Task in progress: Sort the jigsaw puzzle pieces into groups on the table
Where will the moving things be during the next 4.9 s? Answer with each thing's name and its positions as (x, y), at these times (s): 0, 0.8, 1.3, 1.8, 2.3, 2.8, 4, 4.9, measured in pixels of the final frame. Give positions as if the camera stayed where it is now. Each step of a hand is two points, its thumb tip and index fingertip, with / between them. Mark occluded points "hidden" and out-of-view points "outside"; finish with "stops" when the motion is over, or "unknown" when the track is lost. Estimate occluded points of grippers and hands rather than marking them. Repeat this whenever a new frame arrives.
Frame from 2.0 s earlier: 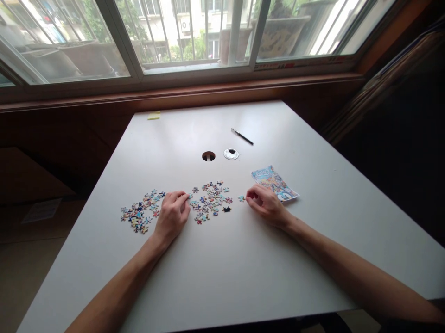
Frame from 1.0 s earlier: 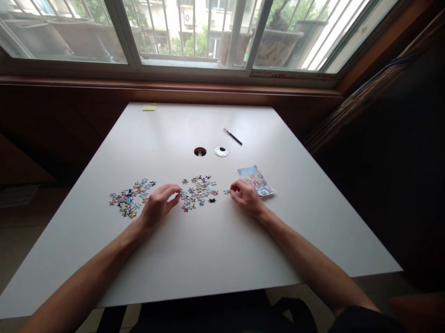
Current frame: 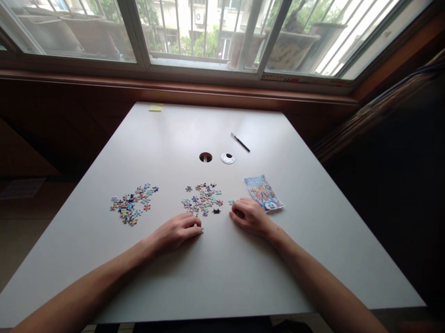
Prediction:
right hand: (232, 212)/(237, 216) (232, 212)/(236, 216) (232, 212)/(237, 216) (232, 211)/(236, 216) (233, 210)/(233, 211) (234, 204)/(232, 203) (234, 205)/(232, 206) (220, 198)/(218, 191)

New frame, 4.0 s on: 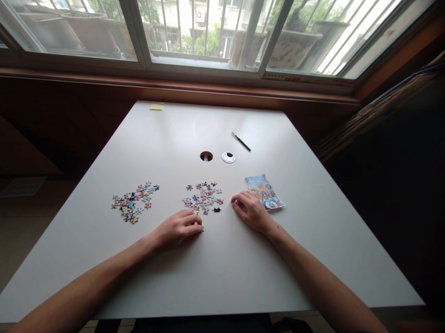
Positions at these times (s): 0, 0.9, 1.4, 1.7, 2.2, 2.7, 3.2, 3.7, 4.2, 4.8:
right hand: (235, 204)/(232, 204) (220, 196)/(219, 190) (220, 199)/(216, 196) (222, 199)/(216, 193) (223, 198)/(218, 200) (224, 191)/(221, 189) (226, 189)/(223, 189) (226, 191)/(222, 192) (216, 198)/(213, 193) (215, 199)/(214, 202)

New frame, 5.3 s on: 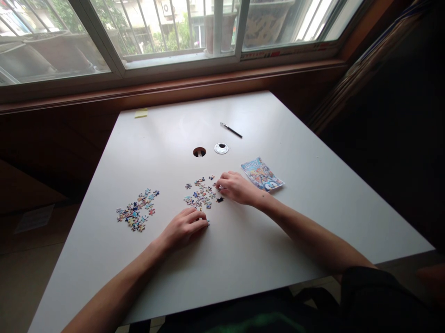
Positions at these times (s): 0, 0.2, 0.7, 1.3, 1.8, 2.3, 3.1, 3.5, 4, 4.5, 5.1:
pale multicolored puzzle piece: (217, 187) (216, 187) (220, 179) (235, 178) hidden hidden hidden hidden hidden hidden (235, 181)
right hand: (221, 190)/(217, 189) (221, 187)/(215, 187) (224, 178)/(219, 180) (238, 178)/(234, 177) (229, 180)/(227, 181) (218, 188)/(215, 185) (216, 191)/(211, 186) (226, 183)/(220, 181) (227, 182)/(221, 181) (213, 188)/(205, 183) (209, 203)/(207, 198)

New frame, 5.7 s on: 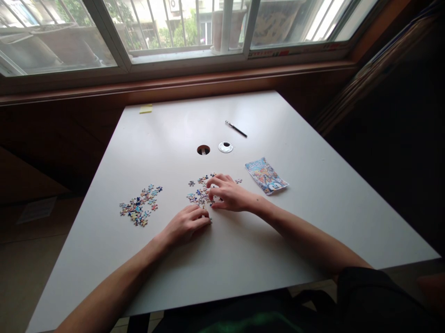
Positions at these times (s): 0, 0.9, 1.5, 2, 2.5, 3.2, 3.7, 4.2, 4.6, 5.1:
blue and white puzzle piece: (211, 199) (224, 175) (224, 175) hidden hidden hidden hidden (223, 176) stops
left hand: (206, 224)/(210, 224) (206, 224)/(210, 225) (206, 224)/(211, 224) (193, 208)/(196, 199) (194, 209)/(198, 201) (196, 213)/(201, 211) (189, 207)/(195, 206) (186, 206)/(192, 209) (189, 207)/(194, 208) (190, 207)/(195, 208)
right hand: (213, 205)/(213, 202) (229, 174)/(223, 174) (227, 174)/(223, 175) (219, 188)/(216, 190) (219, 191)/(217, 193) (220, 193)/(217, 194) (225, 193)/(221, 195) (226, 196)/(226, 198) stops

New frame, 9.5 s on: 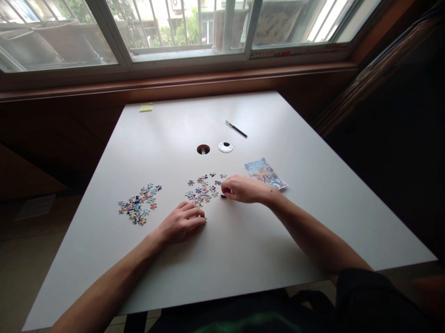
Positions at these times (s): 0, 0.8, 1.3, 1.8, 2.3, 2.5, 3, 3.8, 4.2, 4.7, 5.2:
left hand: (200, 223)/(207, 223) (200, 223)/(206, 224) (201, 223)/(206, 224) (194, 214)/(198, 212) (182, 199)/(186, 195) (185, 198)/(187, 190) (186, 198)/(189, 191) (185, 198)/(188, 193) (186, 198)/(189, 195) (185, 199)/(188, 187) (185, 199)/(188, 188)
right hand: (227, 192)/(229, 195) (239, 168)/(236, 170) (238, 171)/(236, 172) (238, 174)/(235, 174) (238, 174)/(235, 174) stops

